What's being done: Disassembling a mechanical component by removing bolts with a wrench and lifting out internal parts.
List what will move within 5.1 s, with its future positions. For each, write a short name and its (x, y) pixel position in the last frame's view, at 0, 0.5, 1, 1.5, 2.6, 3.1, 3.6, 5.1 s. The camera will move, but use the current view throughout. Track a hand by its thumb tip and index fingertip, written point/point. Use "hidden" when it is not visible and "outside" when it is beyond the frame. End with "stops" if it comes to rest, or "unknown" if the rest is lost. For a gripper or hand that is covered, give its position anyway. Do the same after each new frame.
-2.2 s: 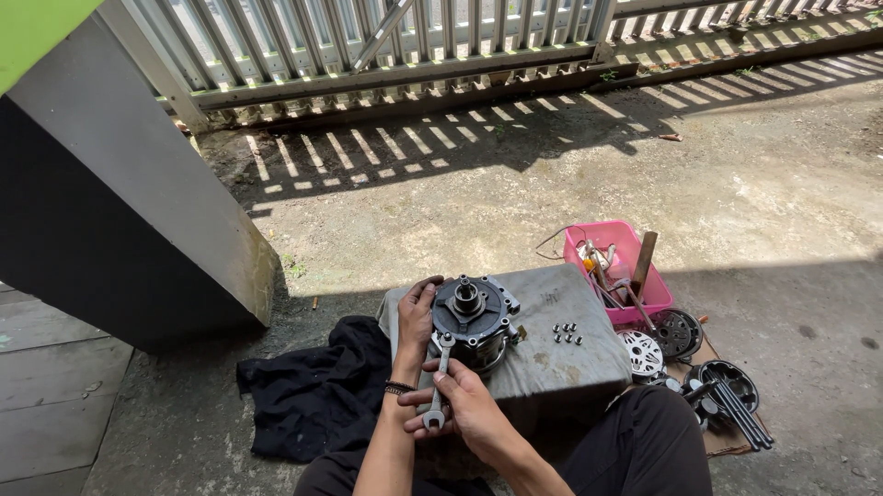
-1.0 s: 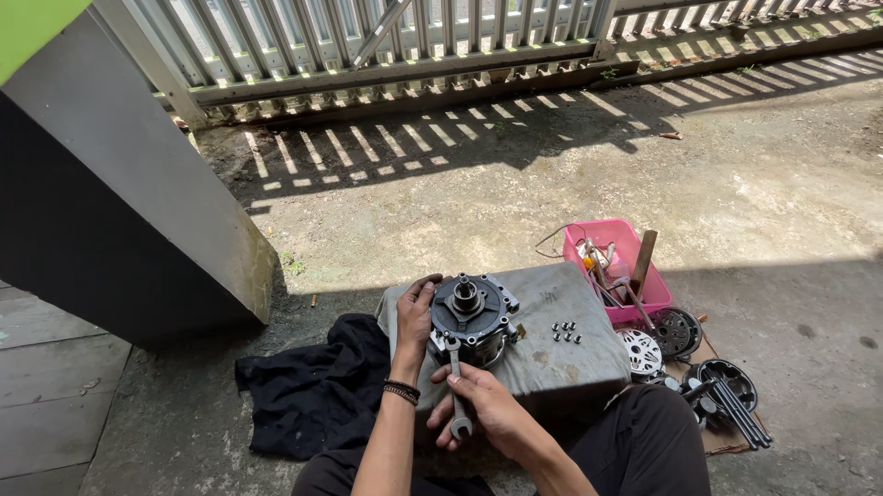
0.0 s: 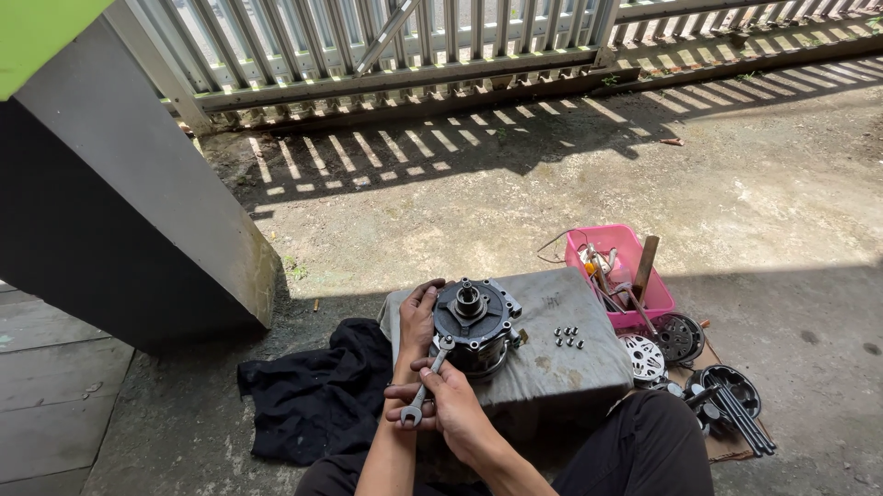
open-end wrench: (428, 382) (498, 360) (443, 388) (425, 374) (441, 386) (427, 380) (417, 376) (481, 346)
right hand: (429, 367)/(414, 369) (491, 344)/(468, 347) (443, 372)/(422, 376) (426, 358)/(405, 359) (444, 375)/(427, 375) (430, 369)/(419, 364) (419, 366)/(409, 360) (481, 348)/(495, 351)

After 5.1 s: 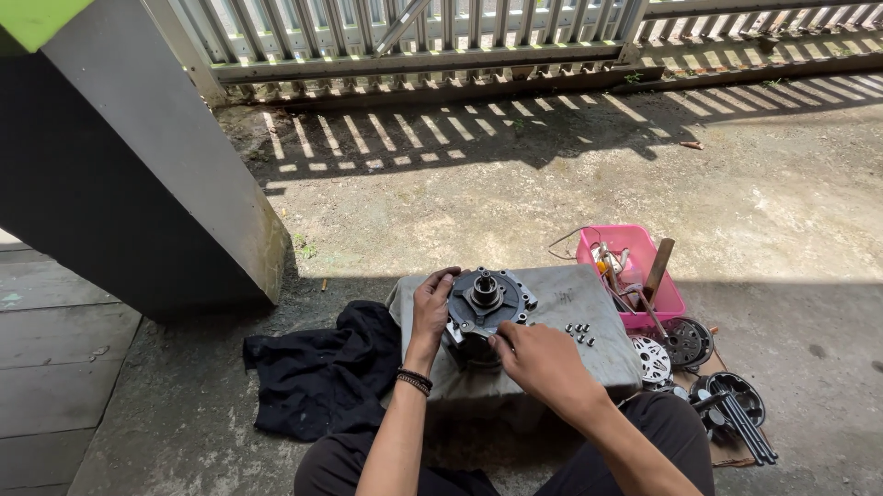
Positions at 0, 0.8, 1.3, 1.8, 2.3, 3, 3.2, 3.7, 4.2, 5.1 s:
open-end wrench: (494, 338) (509, 318) (486, 359) (499, 345) (511, 327) (468, 367) (472, 366) (505, 358) (465, 369) (493, 369)
right hand: (494, 339)/(508, 343) (516, 318)/(523, 321) (492, 368)/(489, 376) (504, 351)/(503, 368) (523, 328)/(523, 342) (475, 378)/(467, 384) (477, 373)/(469, 380) (518, 364)/(505, 361) (474, 383)/(467, 378) (506, 382)/(490, 374)

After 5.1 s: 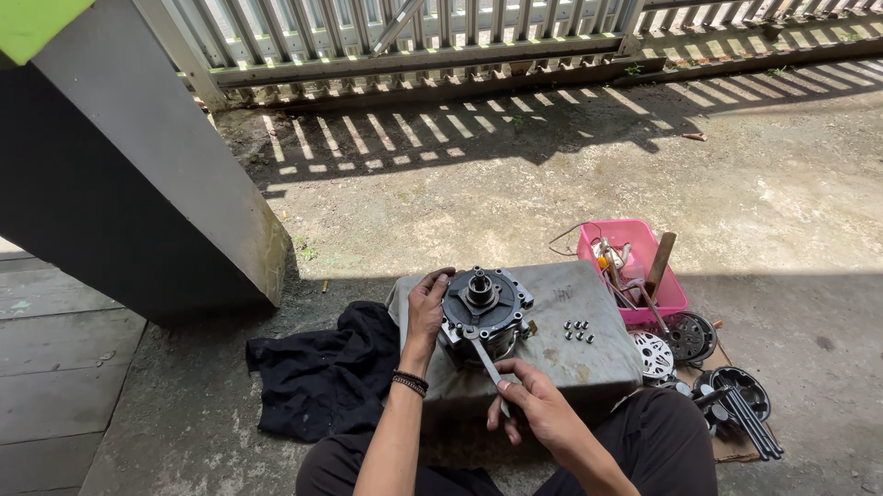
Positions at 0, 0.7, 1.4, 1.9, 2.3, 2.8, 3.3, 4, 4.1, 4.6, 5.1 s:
open-end wrench: (491, 369) (454, 370) (481, 369) (459, 370) (453, 368) (510, 359) (463, 370) (524, 351) (511, 364) (467, 370) (487, 355)
right hand: (504, 381)/(489, 374) (456, 377)/(444, 377) (493, 383)/(477, 377) (463, 383)/(449, 378) (454, 379)/(440, 377) (522, 367)/(502, 363) (468, 384)/(455, 376) (536, 358)/(520, 355) (524, 370)/(507, 364) (471, 383)/(461, 372) (492, 360)/(474, 364)

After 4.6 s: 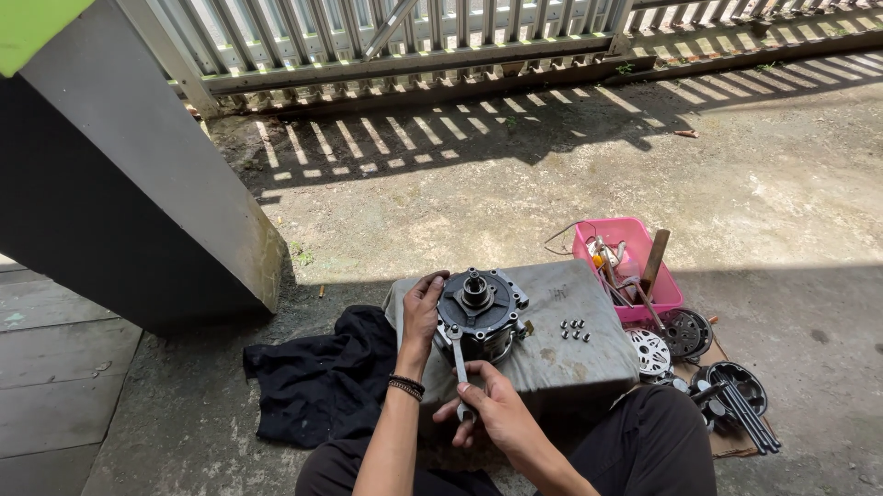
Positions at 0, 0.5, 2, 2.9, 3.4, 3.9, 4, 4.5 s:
open-end wrench: (461, 372) (481, 357) (499, 363) (435, 371) (507, 352) (461, 374) (457, 375) (447, 371)
right hand: (466, 385)/(456, 375) (486, 362)/(468, 366) (510, 370)/(486, 370) (430, 379)/(416, 374) (511, 355)/(495, 362) (465, 382)/(452, 376) (459, 383)/(448, 375) (444, 376)/(430, 378)

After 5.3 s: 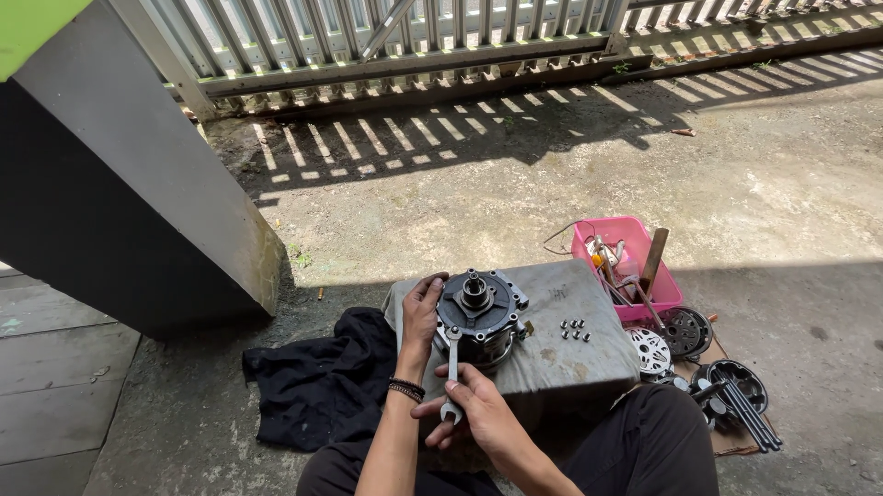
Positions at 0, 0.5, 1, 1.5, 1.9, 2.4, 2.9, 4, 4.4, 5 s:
open-end wrench: (453, 373) (443, 374) (500, 368) (450, 376) (448, 372) (485, 376) (451, 375) (470, 372) (515, 365) (550, 349)
left hand: (440, 283)/(448, 276) (439, 283)/(447, 274) (441, 282)/(450, 276) (440, 284)/(449, 277) (439, 283)/(448, 277) (441, 283)/(450, 276) (441, 284)/(449, 276) (441, 282)/(450, 276) (441, 282)/(450, 276) (451, 356)/(443, 326)
right hand: (453, 380)/(437, 376) (441, 377)/(428, 379) (513, 372)/(485, 373) (453, 385)/(441, 377) (449, 377)/(435, 372) (494, 384)/(467, 373) (453, 381)/(437, 369) (476, 380)/(462, 366) (522, 370)/(508, 360) (558, 359)/(562, 353)

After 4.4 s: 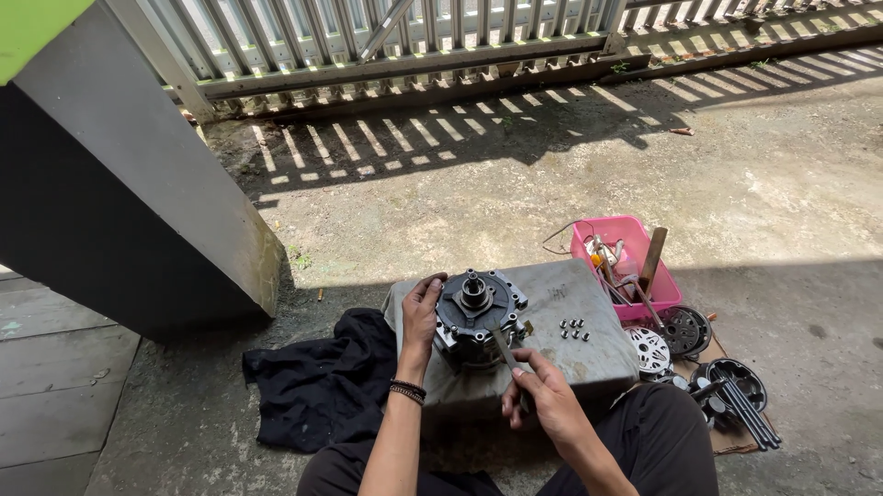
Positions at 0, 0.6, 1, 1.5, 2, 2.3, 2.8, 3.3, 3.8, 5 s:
open-end wrench: (513, 365) (550, 349) stops
dark bolt: (453, 331) (453, 331) (453, 331) (450, 329) (456, 312) (558, 286) (564, 341) (564, 349) stops
L-shaped socket wrench: (646, 302) (646, 302) (646, 302) (646, 302) (646, 302) (646, 302) (646, 302) (646, 302) (646, 302) (614, 305)
left hand: (440, 282)/(448, 276) (449, 356)/(441, 326) (474, 365)/(443, 327) (465, 357)/(440, 328) (475, 362)/(443, 324) (471, 355)/(444, 325) (472, 365)/(441, 326) (467, 367)/(435, 322) (469, 337)/(426, 287) (462, 333)/(431, 296)
right hand: (520, 370)/(507, 360) (558, 359)/(561, 353) (555, 358)/(560, 348) (449, 336)/(451, 313) (456, 320)/(453, 308) (557, 293)/(554, 283) (563, 348)/(565, 335) (558, 377)/(564, 360) (571, 373)/(572, 360) (638, 347)/(625, 333)

